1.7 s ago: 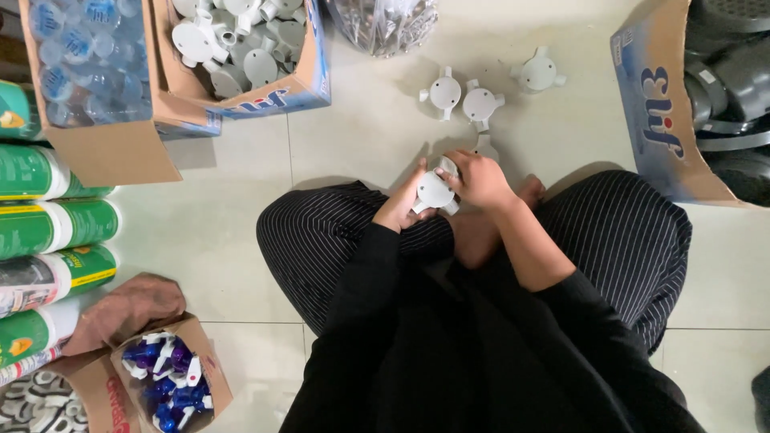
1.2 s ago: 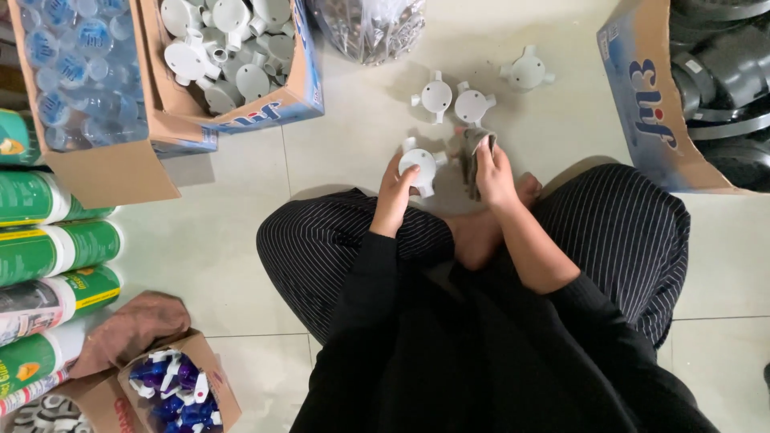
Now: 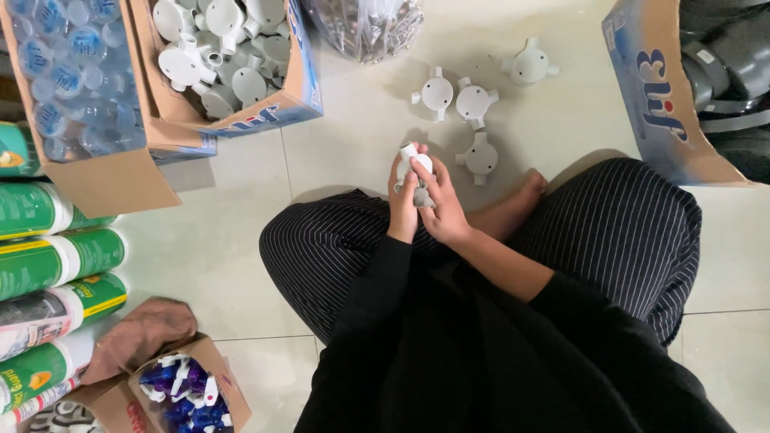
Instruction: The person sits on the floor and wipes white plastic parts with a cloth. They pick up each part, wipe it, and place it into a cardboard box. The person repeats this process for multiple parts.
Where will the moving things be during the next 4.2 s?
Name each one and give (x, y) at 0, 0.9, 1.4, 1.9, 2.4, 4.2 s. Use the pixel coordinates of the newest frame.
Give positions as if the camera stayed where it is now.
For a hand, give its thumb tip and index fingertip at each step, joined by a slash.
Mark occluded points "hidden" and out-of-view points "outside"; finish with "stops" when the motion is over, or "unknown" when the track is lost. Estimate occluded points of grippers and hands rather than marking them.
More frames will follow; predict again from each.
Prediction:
white plastic junction box: (413, 165) (411, 160) (327, 110) (260, 40) stops
white plastic junction box: (480, 158) (480, 158) (480, 158) (480, 158) (449, 169) (386, 109)
gray wiping cloth: (422, 194) (429, 173) (449, 169) (522, 136) (455, 138) (386, 74)
left hand: (413, 169)/(411, 144) (415, 164)/(391, 143) (303, 120)/(287, 106) (482, 180)/(488, 138) (440, 151)/(447, 139) (369, 65)/(356, 79)
right hand: (426, 185)/(414, 154) (420, 185)/(426, 152) (455, 140)/(444, 156) (546, 114)/(527, 122) (454, 145)/(457, 112) (431, 324)/(421, 322)

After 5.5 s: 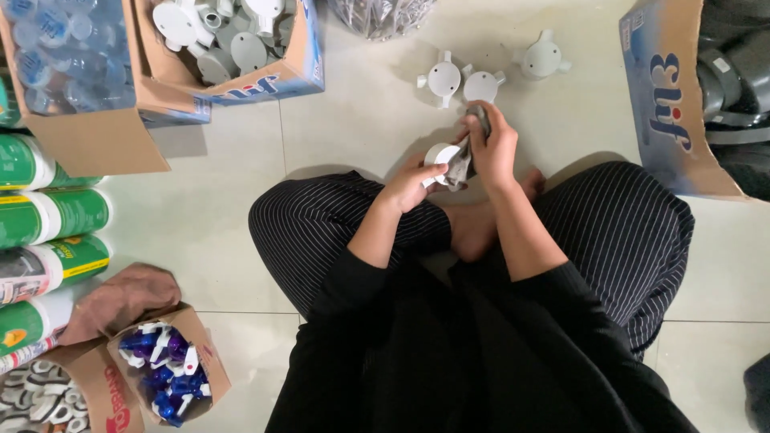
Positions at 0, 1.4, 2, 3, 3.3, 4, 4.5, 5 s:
white plastic junction box: (444, 78) (444, 78) (446, 89) (438, 159) (434, 154) (438, 184) (441, 183) (404, 155)
gray wiping cloth: (467, 150) (513, 129) (501, 114) (458, 155) (453, 178) (443, 169) (463, 157) (412, 163)
left hand: (453, 161)/(450, 155) (424, 70)/(411, 42) (450, 101)/(449, 80) (431, 163)/(440, 155) (404, 129)/(433, 163) (442, 169)/(439, 182) (447, 158)/(454, 153) (420, 137)/(437, 127)
right hand: (468, 117)/(468, 105) (530, 102)/(505, 107) (530, 87)/(528, 94) (459, 149)/(461, 130) (452, 143)/(468, 134) (450, 154)/(435, 157) (454, 147)/(465, 165) (407, 184)/(420, 145)

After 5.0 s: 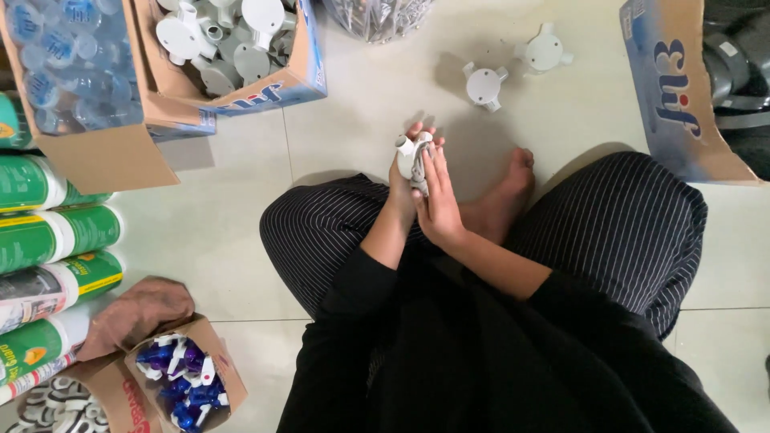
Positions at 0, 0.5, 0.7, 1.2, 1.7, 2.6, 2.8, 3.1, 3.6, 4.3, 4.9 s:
white plastic junction box: (410, 156) (465, 175) (436, 164) outside stops
white plastic junction box: (484, 85) (484, 85) (484, 85) (484, 85) (495, 86) (430, 170) (428, 181) (432, 169) (421, 185) (447, 200) (216, 55)
gray wiping cloth: (421, 165) (483, 142) (467, 154) (463, 155) (506, 138) (449, 158) (445, 169) (470, 175) (430, 161) (465, 172) (531, 73)
left hand: (426, 138)/(442, 127) (477, 194)/(477, 141) (435, 156)/(444, 135) (376, 26)/(383, 12) (510, 100)/(513, 64) (412, 140)/(429, 160) (421, 143)/(433, 173) (425, 140)/(428, 158) (422, 149)/(441, 139) (455, 206)/(461, 187) (225, 115)/(270, 54)
right hand: (417, 185)/(428, 147) (496, 139)/(473, 133) (501, 124)/(471, 127) (493, 129)/(464, 133) (555, 118)/(522, 117) (449, 156)/(449, 134) (430, 173)/(443, 165) (468, 138)/(466, 146) (439, 182)/(432, 143) (461, 153)/(466, 171) (514, 74)/(537, 43)

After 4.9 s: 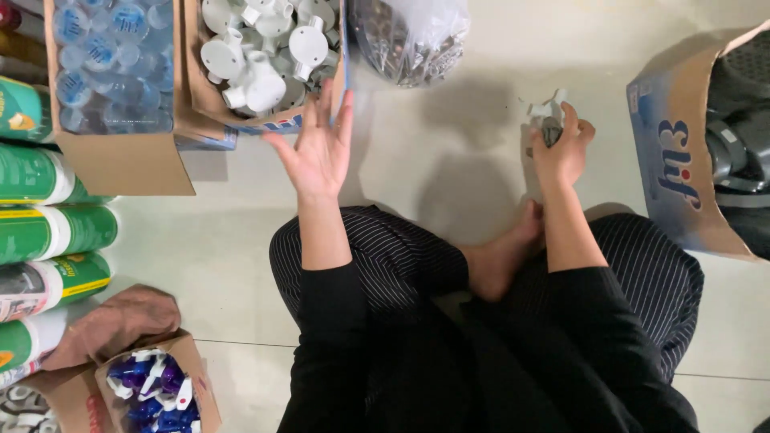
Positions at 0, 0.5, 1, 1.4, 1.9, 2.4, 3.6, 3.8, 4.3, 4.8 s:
white plastic junction box: (547, 114) (439, 139) (367, 146) (369, 157) (381, 152) hidden (312, 113) (273, 27) stops
gray wiping cloth: (550, 132) (449, 153) (330, 133) (322, 111) (366, 145) (367, 203) (498, 178) (455, 225) (476, 129) (412, 120)
left hand: (269, 135)/(318, 85) (409, 129)/(418, 125) (320, 136)/(355, 106) (318, 134)/(346, 114) (317, 132)/(343, 143) (372, 152)/(396, 143) (265, 122)/(322, 100) (280, 103)/(358, 84) (328, 138)/(350, 138) (314, 149)/(331, 148)
right hand: (534, 131)/(557, 107) (436, 162)/(440, 121) (338, 139)/(321, 96) (312, 132)/(305, 107) (343, 125)/(365, 130) (356, 177)/(365, 174) (486, 193)/(504, 174) (465, 236)/(456, 213) (479, 144)/(481, 125) (423, 120)/(426, 117)

